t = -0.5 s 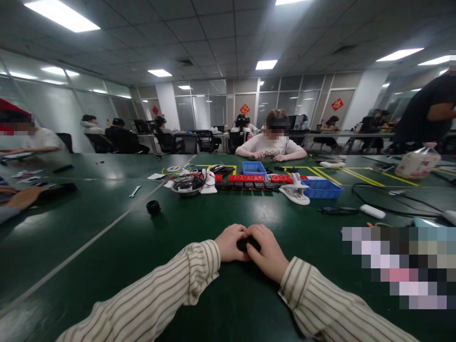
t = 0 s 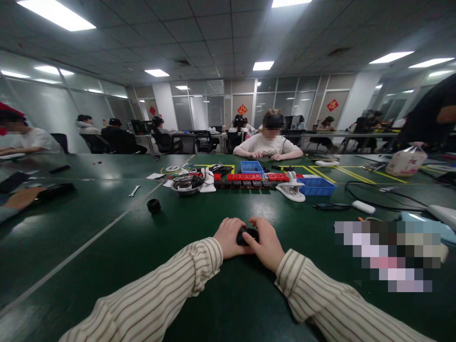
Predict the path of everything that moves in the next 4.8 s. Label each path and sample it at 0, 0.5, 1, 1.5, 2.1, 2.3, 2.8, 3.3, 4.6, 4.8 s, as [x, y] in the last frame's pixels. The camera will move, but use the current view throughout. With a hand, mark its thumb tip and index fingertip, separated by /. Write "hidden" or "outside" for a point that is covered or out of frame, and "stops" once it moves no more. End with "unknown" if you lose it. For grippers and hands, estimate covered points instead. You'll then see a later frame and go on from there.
left hand: [253, 251]/[246, 229] [251, 249]/[247, 239] [255, 252]/[248, 237] [252, 253]/[253, 236] [252, 250]/[250, 238] [250, 251]/[251, 237] [253, 256]/[251, 232] [251, 250]/[250, 237] [253, 252]/[251, 231] [254, 253]/[248, 232]
right hand: [245, 233]/[248, 224] [252, 241]/[244, 239] [243, 234]/[249, 228] [251, 240]/[242, 236] [244, 234]/[249, 231] [247, 236]/[246, 233] [244, 235]/[245, 223] [247, 235]/[246, 231] [249, 239]/[241, 232] [244, 236]/[247, 223]

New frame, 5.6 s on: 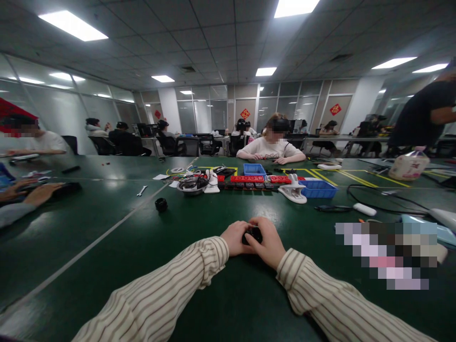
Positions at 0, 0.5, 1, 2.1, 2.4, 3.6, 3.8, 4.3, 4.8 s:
black round lens ring: [255, 233] [256, 234] [254, 232] [253, 233] [255, 231] [254, 232] [253, 235] [252, 231] [264, 217]
left hand: [256, 251]/[254, 233] [254, 250]/[253, 234] [255, 249]/[250, 237] [254, 250]/[252, 231] [255, 249]/[252, 235] [252, 247]/[248, 235] [253, 249]/[249, 234] [251, 250]/[250, 233] [253, 248]/[251, 223]
right hand: [248, 235]/[249, 226] [255, 239]/[247, 228] [248, 231]/[251, 229] [253, 238]/[247, 225] [246, 232]/[251, 223] [248, 233]/[249, 229] [253, 237]/[246, 233] [245, 236]/[248, 225] [262, 216]/[261, 209]

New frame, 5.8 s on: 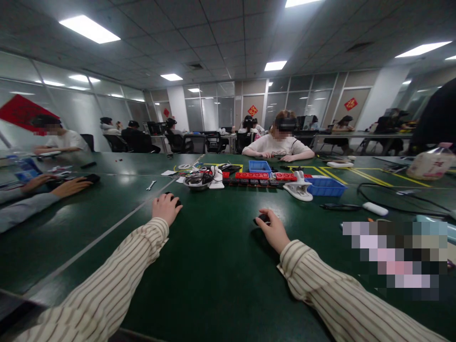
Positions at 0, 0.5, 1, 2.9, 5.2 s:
black cylindrical lens housing: [173, 202] [170, 213] [176, 203] hidden [179, 196]
left hand: [181, 206]/[180, 200] [175, 213]/[177, 206] [180, 204]/[176, 196] unknown
right hand: [257, 218]/[258, 212] [256, 219]/[257, 213] [254, 221]/[255, 214] [253, 225]/[250, 223] outside

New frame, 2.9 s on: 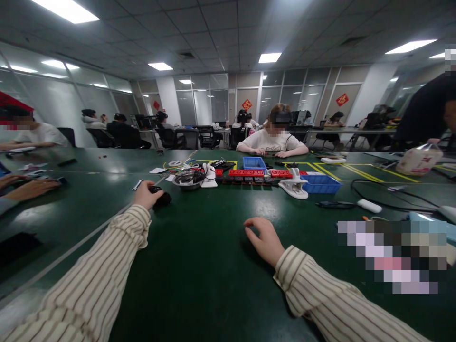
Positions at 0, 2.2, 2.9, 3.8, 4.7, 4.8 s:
black lens housing with ring: hidden outside [252, 215] [245, 217] stops
right hand: [247, 228]/[244, 226] outside [246, 218]/[249, 212] [252, 219]/[245, 215] [252, 218]/[245, 216] [251, 218]/[245, 220]

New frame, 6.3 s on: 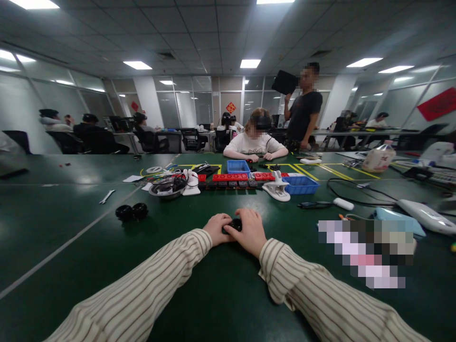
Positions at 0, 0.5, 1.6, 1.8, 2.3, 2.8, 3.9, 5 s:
right hand: [229, 225]/[236, 216] [236, 234]/[225, 232] [230, 227]/[232, 218] [231, 224]/[234, 221] [233, 226]/[232, 218] [236, 231]/[225, 226] [232, 227]/[229, 221] [233, 227]/[229, 216]

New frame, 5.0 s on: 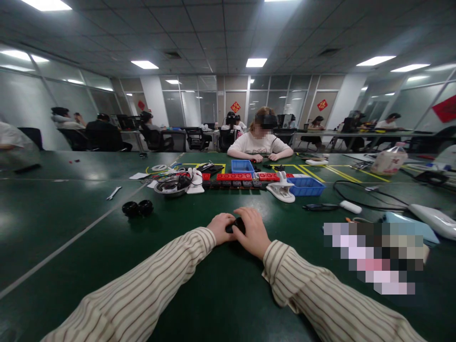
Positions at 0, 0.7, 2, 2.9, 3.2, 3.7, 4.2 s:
right hand: [236, 227]/[233, 215] [239, 229]/[229, 226] [234, 227]/[233, 216] [237, 224]/[236, 218] [235, 222]/[239, 218] [239, 228]/[231, 225] [237, 224]/[236, 220]

